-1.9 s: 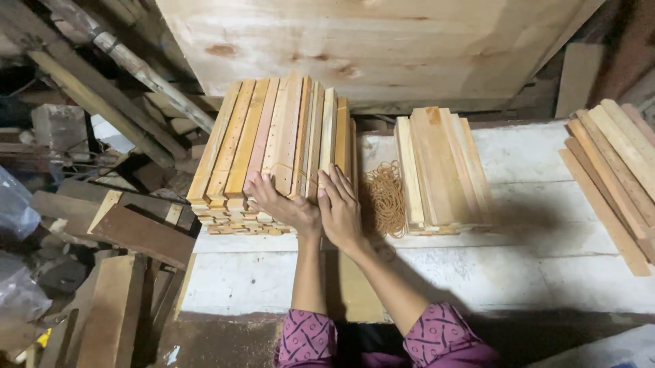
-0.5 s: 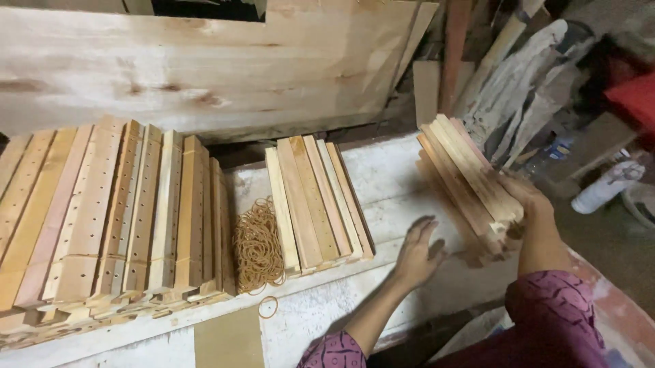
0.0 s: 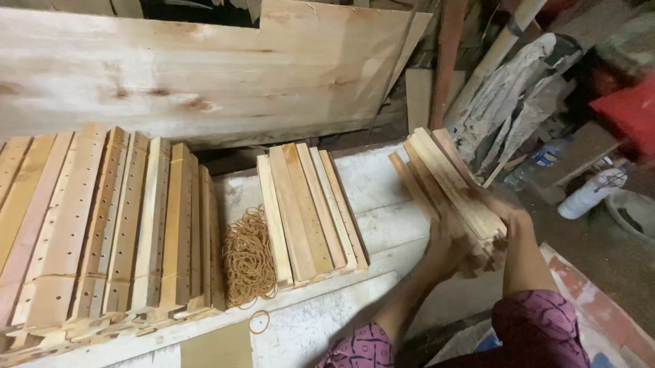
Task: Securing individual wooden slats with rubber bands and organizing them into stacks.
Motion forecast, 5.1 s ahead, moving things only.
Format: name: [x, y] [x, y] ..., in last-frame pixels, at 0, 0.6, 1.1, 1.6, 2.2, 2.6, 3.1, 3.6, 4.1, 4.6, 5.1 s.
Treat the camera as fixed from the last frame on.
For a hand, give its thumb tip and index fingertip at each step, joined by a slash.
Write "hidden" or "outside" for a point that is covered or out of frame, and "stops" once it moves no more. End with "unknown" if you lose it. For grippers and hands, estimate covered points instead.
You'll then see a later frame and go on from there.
bunch of loose wooden slats: [453, 194] [432, 203] [395, 203] [400, 213] stops
pair of drilled wooden slats: hidden hidden [375, 212] [358, 220] [352, 221] [361, 222] [357, 221] [368, 221] [369, 253] [397, 311] [265, 367]
left hand: [467, 246]/[454, 228] [478, 262]/[439, 232] [422, 260]/[388, 242] [394, 266]/[374, 254] [375, 271]/[371, 266] [385, 266]/[374, 264] [385, 270]/[373, 271] [386, 282]/[369, 269] [387, 301]/[382, 288] outside/[348, 365] outside
right hand: [466, 191]/[471, 185] [436, 202]/[446, 190] [369, 224]/[410, 194] [364, 223]/[390, 204] [407, 247]/[406, 243] [387, 283]/[396, 252] [404, 233]/[407, 227] [389, 273]/[394, 260] [393, 311]/[399, 285] [416, 293]/[414, 275] [333, 346]/[344, 320]

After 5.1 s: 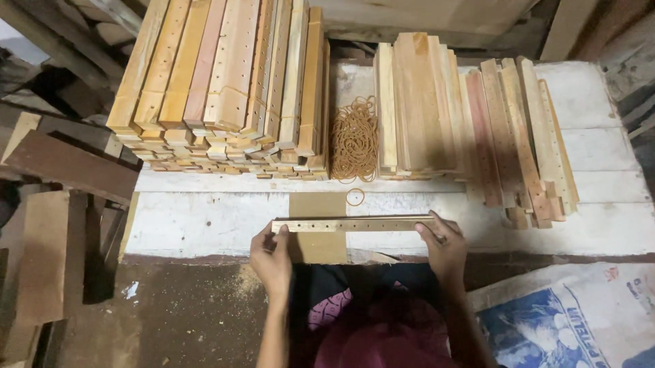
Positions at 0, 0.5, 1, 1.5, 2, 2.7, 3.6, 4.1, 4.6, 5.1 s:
pair of drilled wooden slats: [354, 224] [354, 219] [353, 217] [354, 218] [354, 218] [349, 215] [348, 216] [355, 216] [351, 202] [355, 214]
tan rubber band: [355, 196] [355, 196] [355, 196] [355, 196] [375, 208] [423, 222] [419, 212] [412, 214] [412, 236] [408, 211]
left hand: [287, 230]/[274, 226] [289, 223]/[276, 219] [287, 224]/[275, 219] [310, 216]/[302, 208] [372, 214]/[369, 200] [415, 225]/[409, 201] [400, 224]/[396, 205] [406, 222]/[400, 205] [402, 201]/[391, 185] [408, 220]/[398, 201]
right hand: [415, 227]/[431, 211] [410, 222]/[428, 210] [409, 218]/[425, 209] [358, 188]/[356, 180] [380, 212]/[377, 201] [435, 233]/[435, 220] [425, 225]/[429, 198] [409, 227]/[414, 197] [408, 275]/[414, 287] [440, 216]/[436, 207]

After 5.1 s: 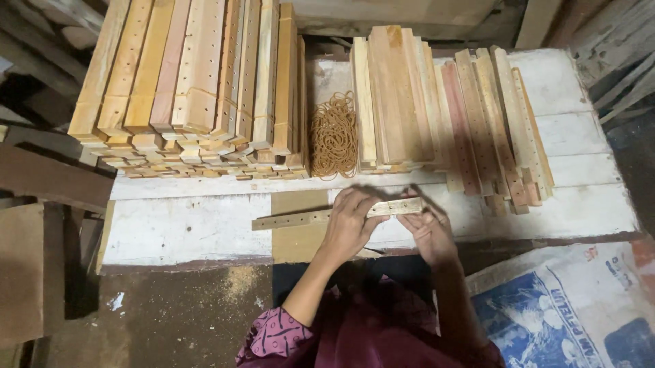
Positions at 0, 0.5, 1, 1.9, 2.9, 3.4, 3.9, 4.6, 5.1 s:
left hand: [389, 218]/[379, 200] [393, 226]/[383, 210] [388, 226]/[382, 206] [387, 227]/[378, 209] [383, 228]/[377, 200] [390, 227]/[379, 203] [390, 227]/[386, 198] [387, 236]/[383, 200] [327, 244]/[330, 241]
right hand: [423, 212]/[419, 204] [412, 210]/[411, 193] [391, 226]/[386, 205] [388, 226]/[384, 207] [389, 228]/[385, 205] [394, 226]/[388, 210] [392, 225]/[387, 209] [388, 227]/[386, 211] [341, 232]/[337, 219]

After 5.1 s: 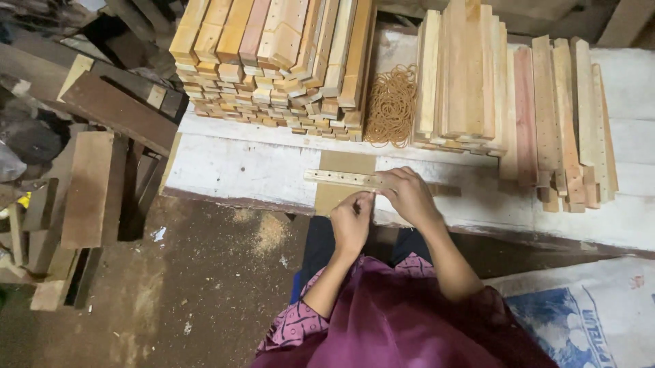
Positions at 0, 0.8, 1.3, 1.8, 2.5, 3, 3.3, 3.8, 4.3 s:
pair of drilled wooden slats: [382, 183] [399, 178] [380, 175] [375, 173] [378, 174] [375, 173] stops
tan rubber band: hidden hidden hidden hidden hidden hidden [376, 79] [389, 73] [416, 163]
left hand: [368, 198]/[371, 197] [375, 185]/[377, 169] [385, 186]/[384, 163] [415, 183]/[411, 167] [412, 184]/[409, 168] [412, 183]/[409, 167] [412, 183]/[409, 167] [417, 183]/[412, 153] [414, 162]/[400, 144]
right hand: [381, 193]/[378, 179] [466, 191]/[478, 178] [450, 182]/[454, 171] [445, 163]/[449, 154] [382, 124]/[378, 124] [375, 84]/[372, 81] [377, 88]/[371, 86] [390, 73]/[384, 71] [426, 162]/[428, 154]

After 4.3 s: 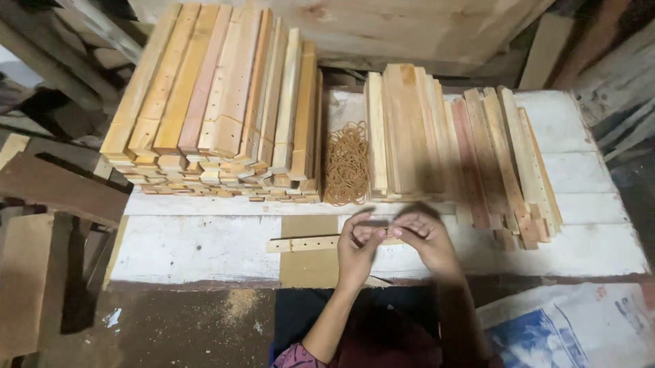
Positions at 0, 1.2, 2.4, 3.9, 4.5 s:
tan rubber band: [387, 231] [350, 187] [355, 181] [383, 172] [394, 215]
left hand: [385, 232]/[369, 213] [350, 219]/[344, 223] [351, 222]/[349, 217] [376, 174]/[370, 156] [396, 221]/[394, 209]
right hand: [396, 230]/[397, 221] [355, 168]/[352, 168] [363, 156]/[358, 150] [389, 165]/[397, 156] [398, 211]/[401, 206]

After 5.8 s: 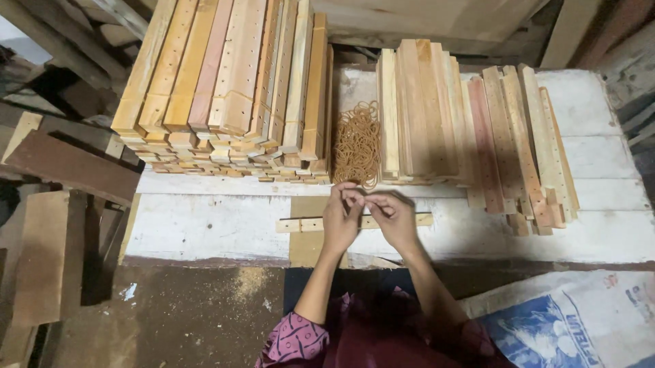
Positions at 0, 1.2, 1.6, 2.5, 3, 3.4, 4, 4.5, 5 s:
pair of drilled wooden slats: [354, 222] [354, 222] [354, 222] [360, 218] [359, 221] [356, 230] [358, 235] [359, 242] [362, 234]
tan rubber band: [364, 201] [374, 204] [383, 210] [407, 220] [420, 219] [421, 232] [422, 242] [418, 244] [421, 237]
left hand: [362, 202]/[355, 185] [367, 210]/[359, 194] [374, 210]/[366, 198] [411, 222]/[411, 202] [419, 228]/[414, 212] [417, 244]/[414, 226] [416, 252]/[417, 226] [417, 263]/[394, 248] [416, 255]/[402, 232]
right hand: [369, 204]/[365, 193] [383, 202]/[378, 192] [404, 204]/[399, 194] [399, 235]/[399, 225] [453, 240]/[437, 220] [443, 226]/[445, 213] [422, 252]/[449, 215] [418, 217]/[402, 219] [417, 248]/[422, 227]

